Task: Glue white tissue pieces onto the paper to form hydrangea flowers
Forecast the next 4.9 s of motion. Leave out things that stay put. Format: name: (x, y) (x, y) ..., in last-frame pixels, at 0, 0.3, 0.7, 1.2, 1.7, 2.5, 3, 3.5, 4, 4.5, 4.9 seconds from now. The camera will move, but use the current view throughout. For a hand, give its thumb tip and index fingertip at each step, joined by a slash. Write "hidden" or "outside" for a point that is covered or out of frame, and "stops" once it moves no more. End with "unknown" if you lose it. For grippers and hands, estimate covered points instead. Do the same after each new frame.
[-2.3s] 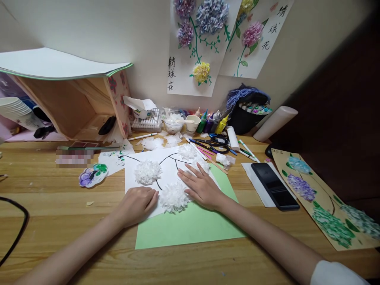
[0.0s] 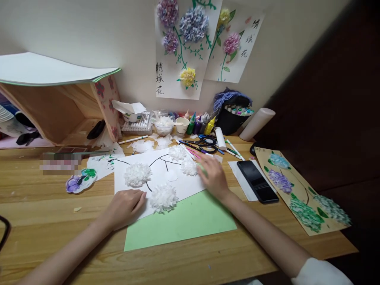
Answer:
stack of white tissue squares in clear wrap: (211, 159) (211, 158) (212, 159) (222, 153) (216, 181) (212, 177) (216, 179) (226, 155) (217, 158) (212, 160) (212, 160)
small white tissue piece: hidden hidden hidden hidden hidden hidden hidden hidden hidden (132, 148) (141, 153)
left hand: (145, 196)/(139, 206) (172, 181)/(166, 189) (205, 161)/(209, 155) (216, 158)/(219, 153) (219, 194)/(214, 182) (217, 181)/(210, 184) (218, 183)/(208, 185) (194, 159)/(189, 162) (117, 135)/(115, 141) (124, 144)/(123, 149) (146, 147)/(145, 147)
right hand: (200, 168)/(195, 158) (222, 157)/(216, 153) (219, 159)/(214, 159) (227, 155)/(225, 148) (219, 181)/(221, 180) (220, 179)/(223, 178) (221, 172)/(215, 170) (233, 150)/(230, 154) (222, 150)/(225, 147) (143, 149)/(144, 149) (147, 147)/(150, 148)

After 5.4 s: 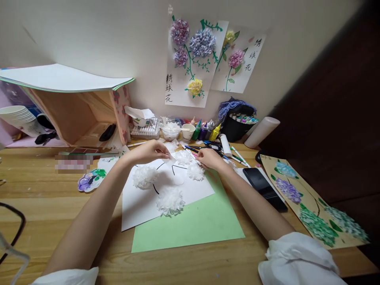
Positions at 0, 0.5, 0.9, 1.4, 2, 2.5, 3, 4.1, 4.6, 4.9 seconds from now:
wooden craft stick: hidden hidden hidden (208, 135) (189, 159) (193, 177) (191, 181) (189, 176) (189, 174) (187, 167)
small white tissue piece: (169, 162) (175, 171) (177, 176) (180, 176) (179, 178) hidden hidden hidden hidden hidden
small white tissue piece: hidden hidden hidden hidden (160, 157) (162, 160) (166, 167) (178, 179) stops
left hand: (171, 157)/(170, 160) (175, 167)/(173, 169) (174, 173)/(176, 173) (180, 170)/(177, 172) (162, 156)/(157, 158) (163, 159)/(158, 161) (165, 162)/(163, 164) (174, 173)/(177, 173) stops
right hand: (199, 158)/(199, 160) (213, 171)/(212, 170) (217, 166)/(218, 165) (216, 145)/(208, 140) (190, 161)/(186, 156) (188, 178)/(181, 175) (187, 184)/(179, 177) (193, 171)/(190, 182) (190, 166)/(188, 179) (182, 160)/(183, 175)

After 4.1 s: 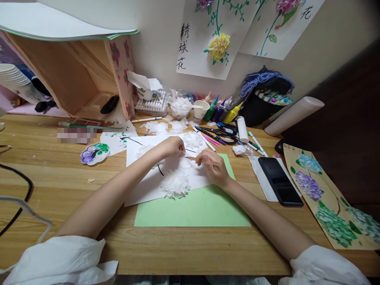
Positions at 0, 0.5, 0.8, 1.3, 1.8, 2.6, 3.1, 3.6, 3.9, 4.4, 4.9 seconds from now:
wooden craft stick: (197, 159) (198, 157) (196, 149) (197, 151) (198, 150) (196, 152) (198, 150) (201, 150) (200, 150) (197, 151) (201, 148)
right hand: (203, 155)/(198, 166) (200, 149)/(196, 162) (191, 141)/(190, 158) (194, 141)/(191, 158) (198, 139)/(194, 157) (191, 143)/(191, 159) (195, 140)/(192, 159) (198, 139)/(196, 158) (197, 139)/(195, 157) (194, 140)/(191, 158) (199, 136)/(195, 155)

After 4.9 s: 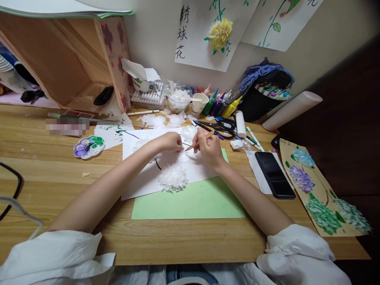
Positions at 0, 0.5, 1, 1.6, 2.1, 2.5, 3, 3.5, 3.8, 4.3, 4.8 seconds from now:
wooden craft stick: (199, 142) (195, 145) (189, 148) (194, 147) (198, 144) (195, 145) (195, 148) (214, 132) (217, 132) (216, 131) (203, 143)
small white tissue piece: hidden hidden hidden hidden hidden hidden hidden hidden (174, 122) (175, 119) (180, 157)
left hand: (181, 149)/(179, 152) (181, 149)/(179, 153) (179, 149)/(178, 152) (183, 144)/(178, 153) (183, 144)/(179, 152) (182, 145)/(179, 153) (183, 145)/(180, 152) (166, 122)/(166, 123) (171, 122)/(169, 125) (170, 119)/(169, 118) (175, 154)/(176, 155)
right hand: (197, 129)/(192, 149) (192, 134)/(190, 152) (182, 149)/(183, 158) (190, 138)/(189, 154) (197, 134)/(193, 152) (192, 136)/(191, 153) (191, 138)/(192, 154) (220, 119)/(208, 139) (223, 118)/(210, 138) (219, 117)/(208, 136) (202, 129)/(197, 150)

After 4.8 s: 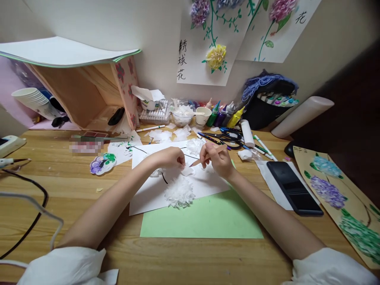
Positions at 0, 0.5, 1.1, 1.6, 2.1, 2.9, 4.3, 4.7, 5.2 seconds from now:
wooden craft stick: (207, 157) (198, 161) (201, 160) (199, 161) (199, 162) (204, 161) (198, 162) (206, 154) (208, 146)
left hand: (181, 168)/(183, 168) (181, 163)/(183, 165) (182, 165)/(183, 168) (182, 163)/(182, 168) (183, 163)/(181, 168) (184, 163)/(182, 168) (183, 164)/(181, 169) (179, 153)/(178, 158) (158, 138)/(156, 136)
right hand: (206, 144)/(203, 164) (193, 155)/(196, 170) (196, 152)/(197, 168) (194, 153)/(196, 168) (194, 154)/(195, 168) (199, 152)/(200, 168) (194, 154)/(195, 169) (204, 141)/(201, 157) (206, 136)/(204, 141)

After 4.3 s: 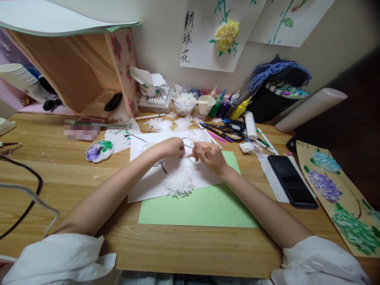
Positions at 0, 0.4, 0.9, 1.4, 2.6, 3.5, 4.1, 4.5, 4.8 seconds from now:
wooden craft stick: (199, 153) (208, 144) (210, 136) (213, 135) (218, 145) (206, 146) (209, 146) (205, 148) (202, 148)
small white tissue piece: hidden hidden hidden (163, 127) (196, 157) (191, 156) (189, 159) stops
left hand: (182, 154)/(181, 159) (180, 143)/(178, 148) (157, 127)/(155, 125) (160, 134)/(160, 126) (193, 151)/(194, 153) (185, 147)/(188, 150) (175, 150)/(182, 152) stops
right hand: (195, 144)/(196, 159) (208, 130)/(203, 148) (209, 125)/(207, 130) (213, 122)/(209, 130) (217, 126)/(214, 149) (203, 134)/(203, 153) (210, 134)/(207, 153) (204, 138)/(203, 156) (200, 138)/(202, 155)

